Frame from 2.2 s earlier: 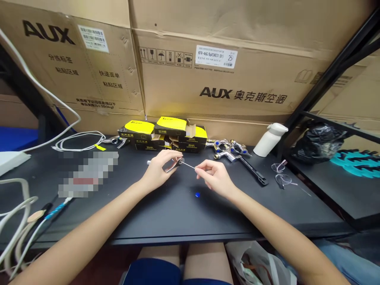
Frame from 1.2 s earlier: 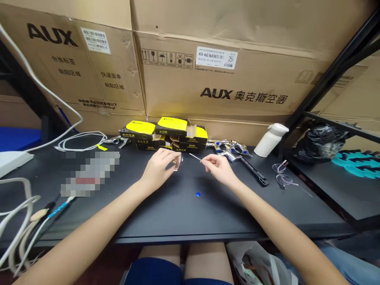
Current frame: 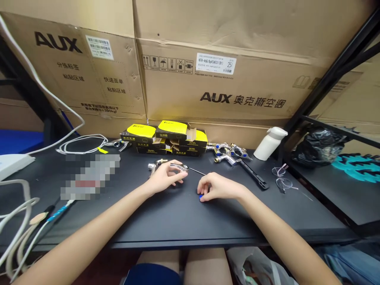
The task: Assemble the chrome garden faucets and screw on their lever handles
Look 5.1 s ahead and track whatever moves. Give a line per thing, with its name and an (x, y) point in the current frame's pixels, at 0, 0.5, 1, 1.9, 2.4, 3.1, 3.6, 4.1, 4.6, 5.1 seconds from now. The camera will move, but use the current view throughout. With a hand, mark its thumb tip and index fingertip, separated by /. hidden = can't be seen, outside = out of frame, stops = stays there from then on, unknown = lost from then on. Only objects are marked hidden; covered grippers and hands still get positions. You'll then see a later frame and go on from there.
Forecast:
chrome lever handle with valve cartridge: (180, 168) (182, 171) (185, 179) (184, 179) (185, 175) (189, 170) (193, 166) (193, 166) (193, 163) (191, 167)
chrome faucet body with brass ends: (154, 167) (154, 167) (154, 167) (154, 167) (154, 167) (154, 167) (155, 165) (158, 169) (169, 167) (172, 171)
small blue handle cap: (201, 196) (196, 187) (191, 178) (189, 178) (189, 176) (194, 168) (197, 164) (197, 165) hidden hidden
left hand: (188, 173)/(184, 168) (188, 178)/(186, 170) (190, 185)/(191, 177) (190, 185)/(192, 178) (191, 183)/(192, 177) (185, 182)/(186, 164) (160, 163)/(157, 157) (166, 169)/(165, 164) (175, 160)/(178, 162) (181, 162)/(185, 168)
right hand: (201, 201)/(200, 197) (200, 202)/(200, 198) (194, 179)/(192, 178) (193, 179)/(189, 179) (194, 179)/(187, 177) (196, 173)/(193, 171) (198, 168)/(197, 165) (199, 168)/(198, 165) (198, 167)/(196, 162) (195, 174)/(194, 166)

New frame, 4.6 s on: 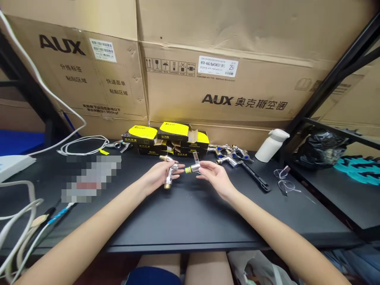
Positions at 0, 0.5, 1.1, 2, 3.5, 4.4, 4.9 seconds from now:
chrome lever handle with valve cartridge: (195, 165) (193, 169) (193, 170) (192, 179) (189, 176) (193, 182) (191, 177)
chrome faucet body with brass ends: (171, 169) (175, 174) (178, 171) (180, 177) (178, 176) (181, 174) (178, 177)
left hand: (177, 162)/(180, 164) (183, 164)/(186, 170) (185, 169)/(188, 166) (188, 172)/(189, 177) (186, 167)/(184, 178) (188, 175)/(184, 183) (185, 167)/(181, 183)
right hand: (200, 170)/(198, 164) (197, 177)/(196, 169) (196, 177)/(197, 166) (196, 180)/(189, 174) (192, 183)/(192, 174) (193, 186)/(190, 187) (197, 179)/(190, 183)

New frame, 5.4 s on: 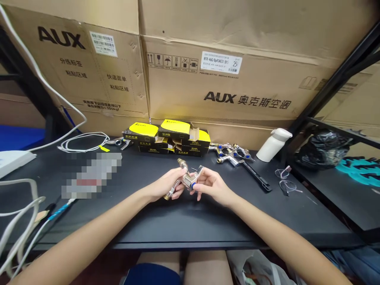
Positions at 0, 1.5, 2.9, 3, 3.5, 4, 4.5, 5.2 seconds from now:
chrome lever handle with valve cartridge: (191, 180) (224, 152) (184, 158) (184, 158) (174, 157) (175, 154) (182, 165) (186, 169)
chrome faucet body with brass ends: (179, 179) (216, 148) (174, 168) (174, 168) (166, 165) (166, 163) (171, 169) (175, 173)
small blue handle cap: (193, 185) hidden (186, 162) (186, 161) (178, 156) (179, 156) (186, 168) (190, 173)
small screwdriver with red and blue grip: (199, 171) (199, 171) (206, 168) stops
long black wrench: (257, 177) (257, 177) (257, 177) (257, 177) (258, 176) (241, 182) (203, 191) (206, 188)
left hand: (188, 169)/(184, 182) (182, 160)/(186, 164) (182, 161)/(182, 163) (182, 160)/(182, 163) (171, 156)/(174, 158) (175, 152)/(176, 156) (182, 163)/(180, 166) (185, 166)/(185, 167)
right hand: (194, 188)/(190, 177) (228, 149)/(229, 152) (207, 171)/(208, 172) (209, 165)/(209, 166) (253, 172)/(259, 177) (233, 174)/(230, 166) (194, 182)/(195, 176) (196, 180)/(195, 175)

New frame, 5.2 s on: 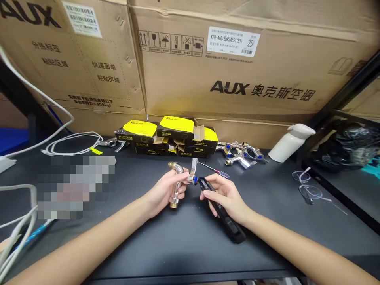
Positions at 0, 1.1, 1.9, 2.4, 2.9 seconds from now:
chrome lever handle with valve cartridge: (192, 176) (193, 176) (185, 171) (176, 181) (174, 185)
chrome faucet body with brass ends: (178, 181) (178, 182) (168, 172) (168, 169) (161, 177)
small blue handle cap: (195, 180) (197, 179) (185, 186) (178, 189) (178, 189)
long black wrench: (221, 210) (221, 210) (227, 204) (225, 203) (224, 209)
left hand: (190, 173)/(190, 174) (191, 173)/(189, 172) (185, 170)/(178, 173) (177, 170)/(164, 179) (126, 157)/(126, 154)
right hand: (204, 192)/(202, 185) (205, 192)/(204, 185) (208, 183)/(208, 180) (206, 183)/(204, 181) (205, 185)/(205, 184)

